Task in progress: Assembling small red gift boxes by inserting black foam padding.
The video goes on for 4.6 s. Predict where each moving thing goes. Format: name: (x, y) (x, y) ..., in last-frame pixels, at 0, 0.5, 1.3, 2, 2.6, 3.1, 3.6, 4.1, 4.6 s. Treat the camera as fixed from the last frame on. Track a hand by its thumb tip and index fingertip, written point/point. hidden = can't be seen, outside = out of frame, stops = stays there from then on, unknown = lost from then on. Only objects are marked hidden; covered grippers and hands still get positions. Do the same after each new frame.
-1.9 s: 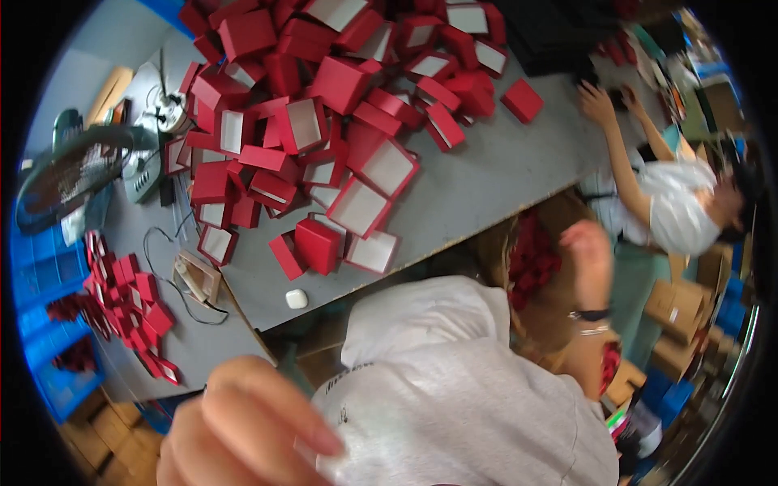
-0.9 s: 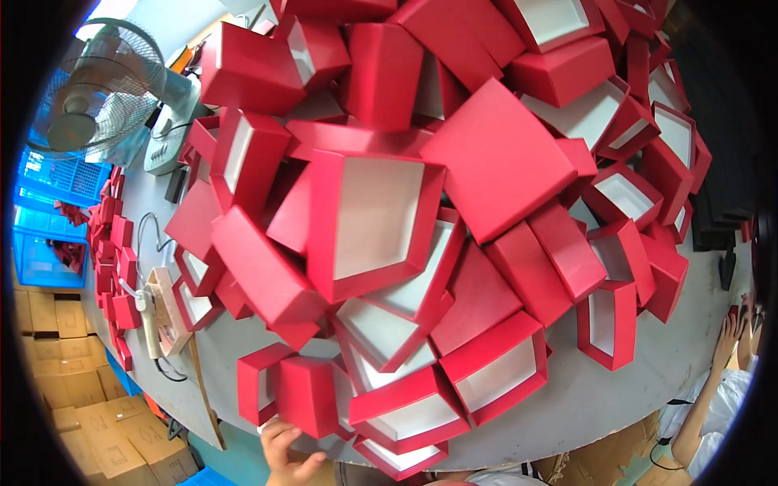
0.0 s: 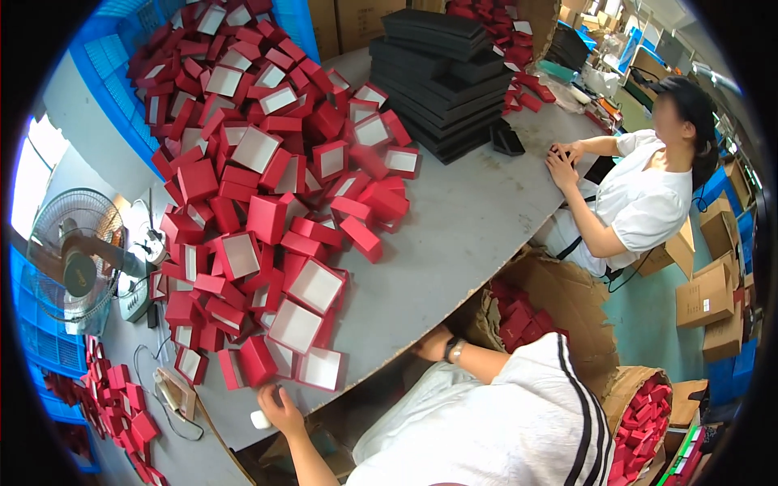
stack of black foam sheets: (435, 32) (435, 32) (443, 30) (420, 141) (388, 321) (385, 304) stops
black foam pad: hidden hidden hidden hidden (441, 304) (412, 298) (418, 307) (443, 262) (390, 275)
left hand: (281, 391)/(272, 388) (276, 381)/(269, 380) (263, 399)/(257, 400) (291, 343)/(293, 317) (351, 370)/(343, 359) (409, 345)/(386, 327) (399, 335)/(382, 315) (419, 337)/(410, 320) (286, 334)/(271, 326)
right hand: (408, 353)/(407, 340) (484, 198)/(480, 189) (479, 47)/(460, 22) (500, 183)/(494, 159) (469, 339)/(453, 326) (420, 336)/(411, 319) (459, 299)/(434, 268) (455, 256)/(459, 241) (407, 290)/(414, 245)

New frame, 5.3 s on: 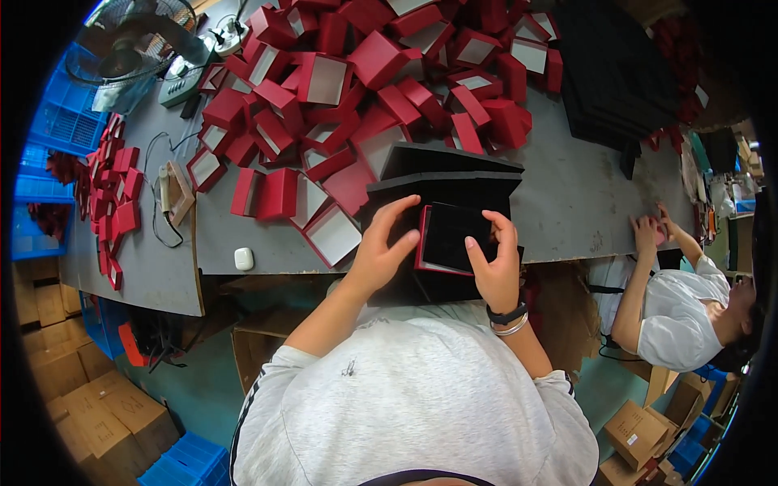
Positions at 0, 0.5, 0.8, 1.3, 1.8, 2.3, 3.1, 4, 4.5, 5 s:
red gift box: (452, 239) (440, 243) (442, 245) (443, 245) (441, 244) (470, 272) (570, 218) stops
red gift box: (333, 234) (333, 234) (333, 234) (333, 234) (333, 234) (333, 234) (374, 247) (435, 271) (442, 269) (443, 273)
black foam pad: (457, 237) (439, 244) (442, 245) (443, 244) (441, 245) (469, 276) (572, 218) stops
left hand: (425, 243)/(415, 201) (431, 279)/(423, 208) (434, 281)/(416, 204) (431, 276)/(414, 200) (434, 277)/(411, 204) (434, 307)/(421, 265) (365, 277)/(360, 276) (426, 290)/(431, 223) stops
right hand: (466, 242)/(481, 215) (451, 264)/(453, 235) (429, 292)/(426, 248) (435, 286)/(433, 267) (451, 280)/(457, 258) (501, 259)/(511, 234) (437, 280)/(450, 234) (441, 305)/(430, 280) (449, 306)/(449, 286) (443, 305)/(443, 264)

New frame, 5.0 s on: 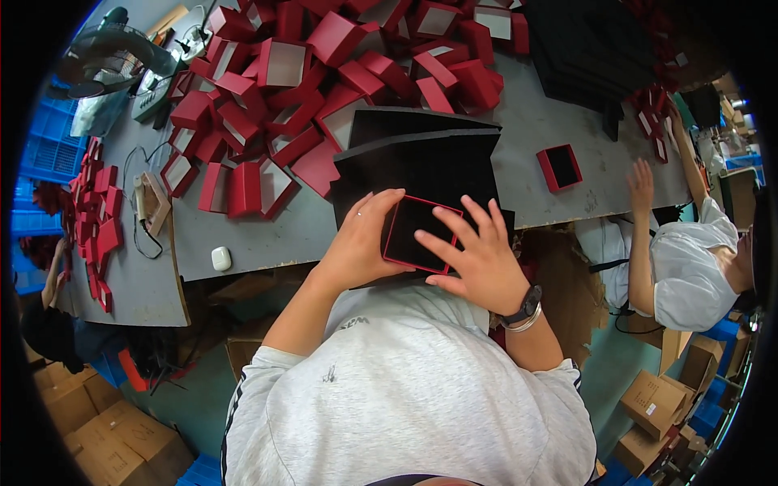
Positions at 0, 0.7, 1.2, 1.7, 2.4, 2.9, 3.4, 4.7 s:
red gift box: (422, 234) (547, 175) (548, 165) (548, 165) (548, 165) (548, 165) hidden hidden
red gift box: (244, 190) (248, 191) (248, 186) (347, 188) (407, 182) (403, 185) (409, 195) (417, 204)
black foam pad: (422, 234) (550, 176) (552, 176) (552, 176) hidden hidden hidden hidden
black foam pad: hidden hidden hidden hidden (526, 165) (430, 185) (414, 197) (418, 206)
black foam pad: hidden hidden hidden hidden (490, 215) (457, 254) (441, 260) hidden
left hand: (409, 266)/(402, 191) (267, 213)/(233, 202) (252, 204)/(238, 200) (288, 209)/(319, 183) (429, 235)/(426, 204) (411, 222)/(380, 154) (413, 226)/(393, 169) (411, 239)/(376, 169)
right hand: (433, 281)/(426, 235) (532, 187)/(540, 170) (407, 217)/(413, 171) (467, 195)/(490, 173) (519, 171)/(533, 167) (450, 180)/(454, 159) (421, 204)/(425, 173) (442, 256)/(421, 234)

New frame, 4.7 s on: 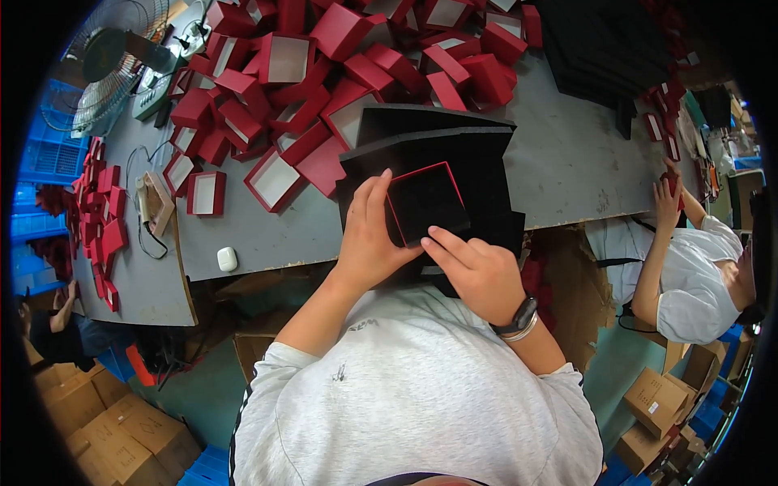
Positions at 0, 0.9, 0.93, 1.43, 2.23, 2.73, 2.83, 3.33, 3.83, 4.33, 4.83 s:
red gift box: (427, 204) (426, 207) (427, 208) (584, 161) stops
red gift box: (275, 180) (275, 180) (275, 180) (275, 180) (275, 175) (295, 163) (321, 186) (437, 224) (441, 229) stops
black foam pad: (427, 204) (426, 207) (427, 208) (587, 159) stops
black foam pad: hidden (462, 284) (463, 284) (565, 222) (549, 297) (515, 386) (524, 375) (443, 216) (440, 229) stops
left hand: (421, 242)/(385, 171) (419, 246)/(390, 170) (420, 249)/(392, 171) outside (297, 173)/(282, 163) (278, 195)/(273, 187) (309, 231)/(302, 224) (421, 259)/(421, 227) (419, 268)/(416, 174) (420, 265)/(421, 178) (421, 259)/(426, 178)
right hand: (452, 261)/(431, 239) (461, 240)/(455, 232) (464, 240)/(457, 233) (580, 189)/(587, 169) (471, 447)/(481, 426) (527, 397)/(508, 360) (541, 382)/(512, 359) (475, 225)/(469, 190) (461, 215)/(453, 197) (429, 269)/(428, 220) (429, 265)/(422, 224)

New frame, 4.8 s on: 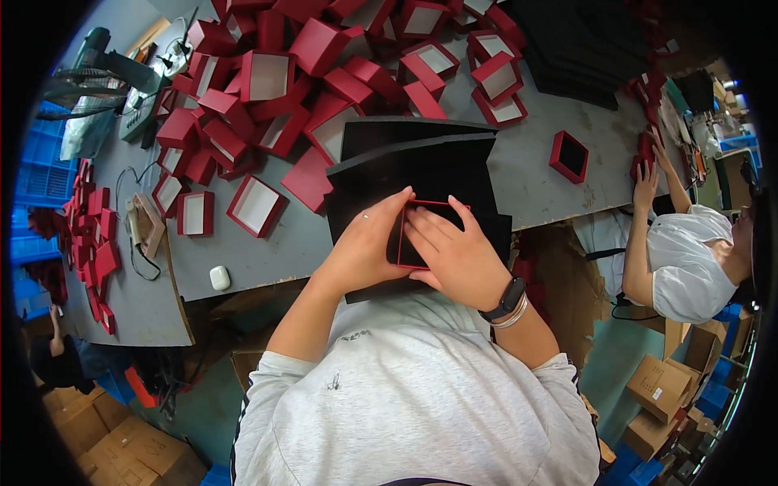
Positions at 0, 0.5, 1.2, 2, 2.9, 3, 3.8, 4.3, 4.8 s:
red gift box: (430, 234) (433, 223) (554, 183) stops
red gift box: (257, 205) (257, 205) (242, 199) (444, 230) (436, 242) (434, 239) (448, 239) (449, 233) (448, 229)
black foam pad: (430, 234) (433, 223) (555, 183) (555, 183) (555, 183) (555, 183) (555, 183) (555, 183) hidden
black foam pad: hidden hidden hidden (498, 223) (424, 235) (422, 234) (439, 236) (442, 230) (446, 226)
left hand: (409, 266)/(409, 187) (410, 259)/(399, 181) (256, 222)/(249, 218) (405, 250)/(402, 244) (408, 264)/(383, 209) (410, 261)/(392, 205) (409, 263)/(408, 200) (415, 259)/(412, 197) (422, 253)/(413, 185)
right hand: (418, 272)/(408, 232) (453, 260)/(444, 249) (487, 234)/(497, 197) (477, 210)/(488, 190) (426, 222)/(439, 202) (421, 222)/(437, 198) (440, 259)/(448, 232) (434, 249)/(445, 217) (408, 266)/(416, 222)

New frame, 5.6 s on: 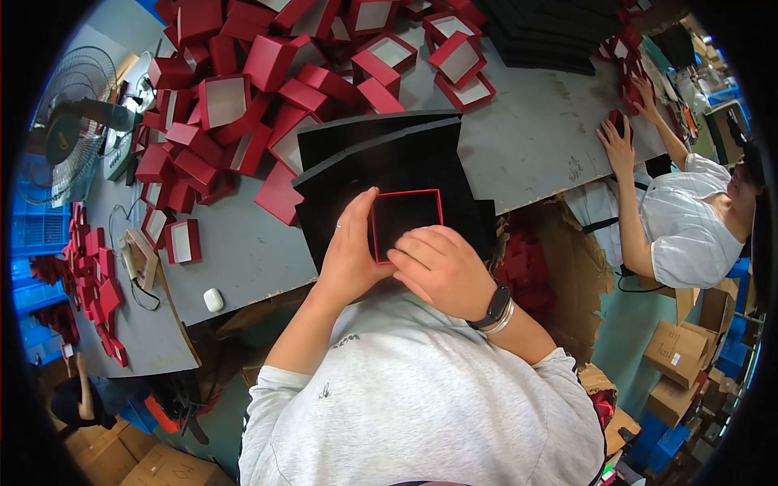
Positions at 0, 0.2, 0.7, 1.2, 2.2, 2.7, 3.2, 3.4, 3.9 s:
red gift box: (407, 226) (400, 225) (395, 226) (634, 147) stops
red gift box: (280, 194) (280, 194) (280, 194) (285, 192) (354, 243) (352, 249) (366, 261) (361, 263) (358, 256)
black foam pad: (407, 224) (408, 225) (408, 224) (529, 98) hidden hidden hidden hidden hidden
black foam pad: hidden hidden hidden (396, 230) (383, 242) (376, 245) (375, 256) (368, 263) (358, 256)
left hand: (397, 258)/(374, 188) (406, 262)/(375, 187) (399, 268)/(358, 187) (297, 214)/(266, 180) (382, 298)/(357, 222) (397, 305)/(314, 216) (351, 308)/(341, 214) (326, 298)/(348, 209) (307, 267)/(336, 208)
right hand: (405, 274)/(400, 256) (428, 265)/(429, 257) (438, 258)/(438, 251) (476, 211)/(484, 166) (375, 304)/(381, 223) (376, 313)/(369, 228) (368, 340)/(347, 268) (389, 335)/(389, 274) (392, 304)/(398, 284)

